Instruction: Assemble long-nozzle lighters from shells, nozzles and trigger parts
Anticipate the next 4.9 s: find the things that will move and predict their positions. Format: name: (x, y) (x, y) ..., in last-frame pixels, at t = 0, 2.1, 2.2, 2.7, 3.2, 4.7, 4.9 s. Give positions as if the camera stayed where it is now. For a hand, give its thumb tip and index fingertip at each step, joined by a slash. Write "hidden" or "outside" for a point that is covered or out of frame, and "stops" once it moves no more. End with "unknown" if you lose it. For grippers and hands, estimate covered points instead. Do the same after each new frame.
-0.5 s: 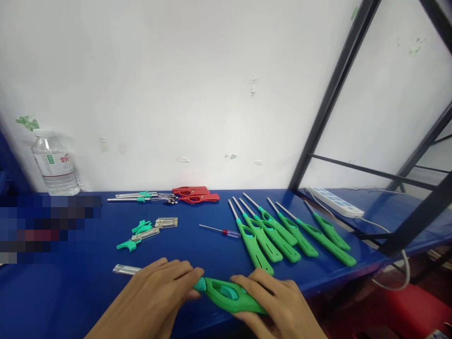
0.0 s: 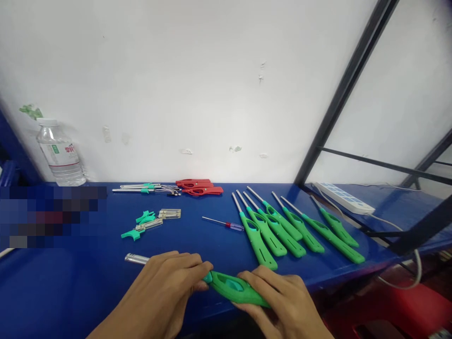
green long-nozzle lighter: (215, 281) (230, 288) (222, 277) (198, 264) (201, 267) (174, 269) (174, 269)
left hand: (186, 282)/(207, 269) (202, 293)/(225, 285) (195, 287)/(216, 280) (172, 272)/(193, 260) (186, 277)/(204, 256) (142, 231)/(152, 222) (145, 231)/(154, 226)
right hand: (246, 303)/(237, 279) (258, 312)/(268, 290) (241, 298)/(253, 276) (225, 271)/(219, 260) (218, 266)/(216, 265) (235, 232)/(229, 230) (229, 232)/(225, 233)

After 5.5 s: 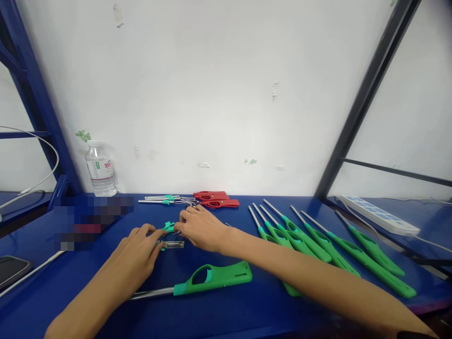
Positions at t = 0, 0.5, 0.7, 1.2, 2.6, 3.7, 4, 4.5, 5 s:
green long-nozzle lighter: (194, 283) (194, 283) (194, 283) (194, 283) (208, 280) stops
left hand: (161, 240)/(165, 234) (160, 241)/(165, 236) (160, 240)/(166, 236) (159, 239)/(165, 238) (199, 287)/(223, 271) (200, 287)/(223, 273) (200, 286)/(223, 272) (201, 286)/(223, 274) (203, 284)/(224, 272)
right hand: (182, 232)/(179, 229) (175, 230)/(175, 230) (179, 230)/(174, 230) (173, 231)/(174, 233) (252, 260)/(246, 266) (253, 262)/(249, 267) (254, 261)/(251, 267) (259, 257)/(255, 263) (256, 258)/(253, 262)

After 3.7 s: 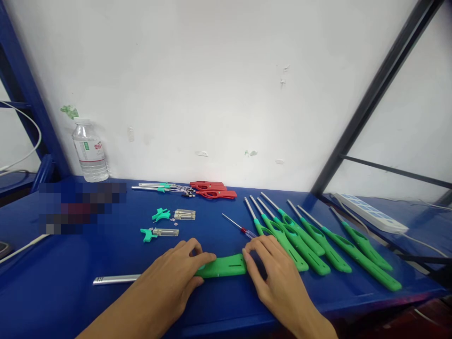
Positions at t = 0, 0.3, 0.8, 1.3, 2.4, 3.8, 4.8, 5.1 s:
left hand: (193, 275)/(217, 262) (193, 275)/(217, 262) (194, 275)/(217, 263) (196, 273)/(218, 262) (236, 265)/(246, 274) (233, 253)/(235, 250) (228, 251)/(231, 249) (212, 271)/(221, 251)
right hand: (249, 253)/(244, 258) (249, 252)/(246, 258) (256, 249)/(251, 254) (252, 249)/(249, 253) (240, 254)/(241, 282) (244, 251)/(243, 272) (244, 254)/(246, 271) (246, 253)/(250, 265)

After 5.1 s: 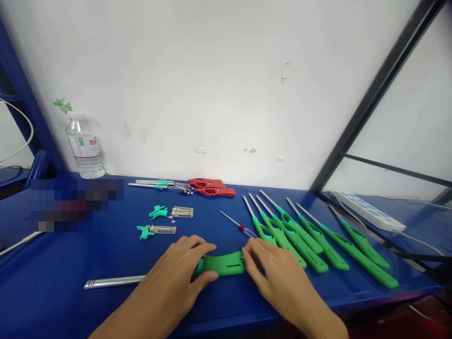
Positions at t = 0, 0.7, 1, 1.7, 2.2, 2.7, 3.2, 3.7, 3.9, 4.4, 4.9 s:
small screwdriver with purple and red handle: (241, 227) (241, 227) (241, 227) (240, 228) (253, 227) (255, 227) (250, 228) (249, 229) (248, 230) stops
left hand: (209, 269)/(219, 249) (205, 273)/(221, 262) (206, 273)/(219, 266) (202, 273)/(216, 260) (196, 269)/(210, 257) stops
right hand: (244, 250)/(247, 263) (244, 253)/(248, 266) (240, 253)/(246, 266) (244, 232)/(241, 230) (256, 226)/(253, 217) (259, 218)/(248, 201) (253, 221)/(241, 204) (253, 222)/(239, 205) (253, 222)/(239, 206) (247, 224)/(238, 206) (243, 226)/(238, 214)

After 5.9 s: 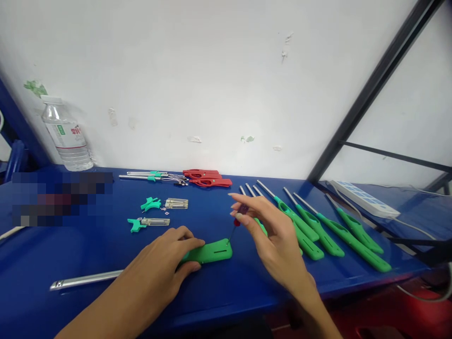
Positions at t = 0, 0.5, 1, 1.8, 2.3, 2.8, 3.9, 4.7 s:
right hand: (242, 214)/(230, 197) (233, 218)/(226, 201) (245, 212)/(229, 189) (246, 211)/(232, 200) (234, 218)/(230, 203) (245, 213)/(229, 199) (242, 215)/(226, 205) (237, 218)/(240, 214)

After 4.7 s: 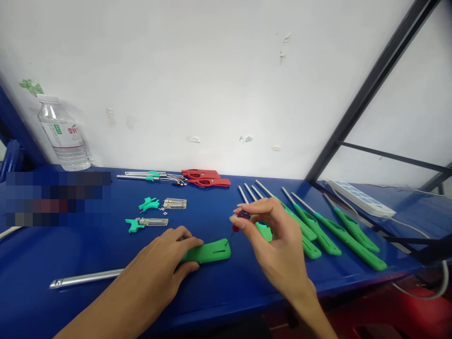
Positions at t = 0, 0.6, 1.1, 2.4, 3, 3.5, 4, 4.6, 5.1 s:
green long-nozzle lighter: (187, 256) (191, 256) (192, 247) (193, 207) (209, 223) (207, 228) (218, 230) (243, 201) (297, 202)
small screwdriver with purple and red handle: (236, 227) (222, 216) (208, 216) stops
left hand: (189, 257)/(205, 245) (181, 262)/(205, 247) (164, 247)/(197, 237) (200, 212)/(202, 218) (223, 229)/(206, 261) (207, 223)/(206, 262) (212, 228)/(224, 245) (230, 252)/(239, 259) (225, 253)/(229, 258)
right hand: (235, 218)/(239, 214) (229, 221)/(226, 216) (209, 261)/(207, 249) (226, 221)/(218, 223) (214, 225)/(212, 221) (212, 226)/(210, 226) (222, 212)/(224, 228) (232, 207)/(234, 205) (290, 201)/(293, 193)

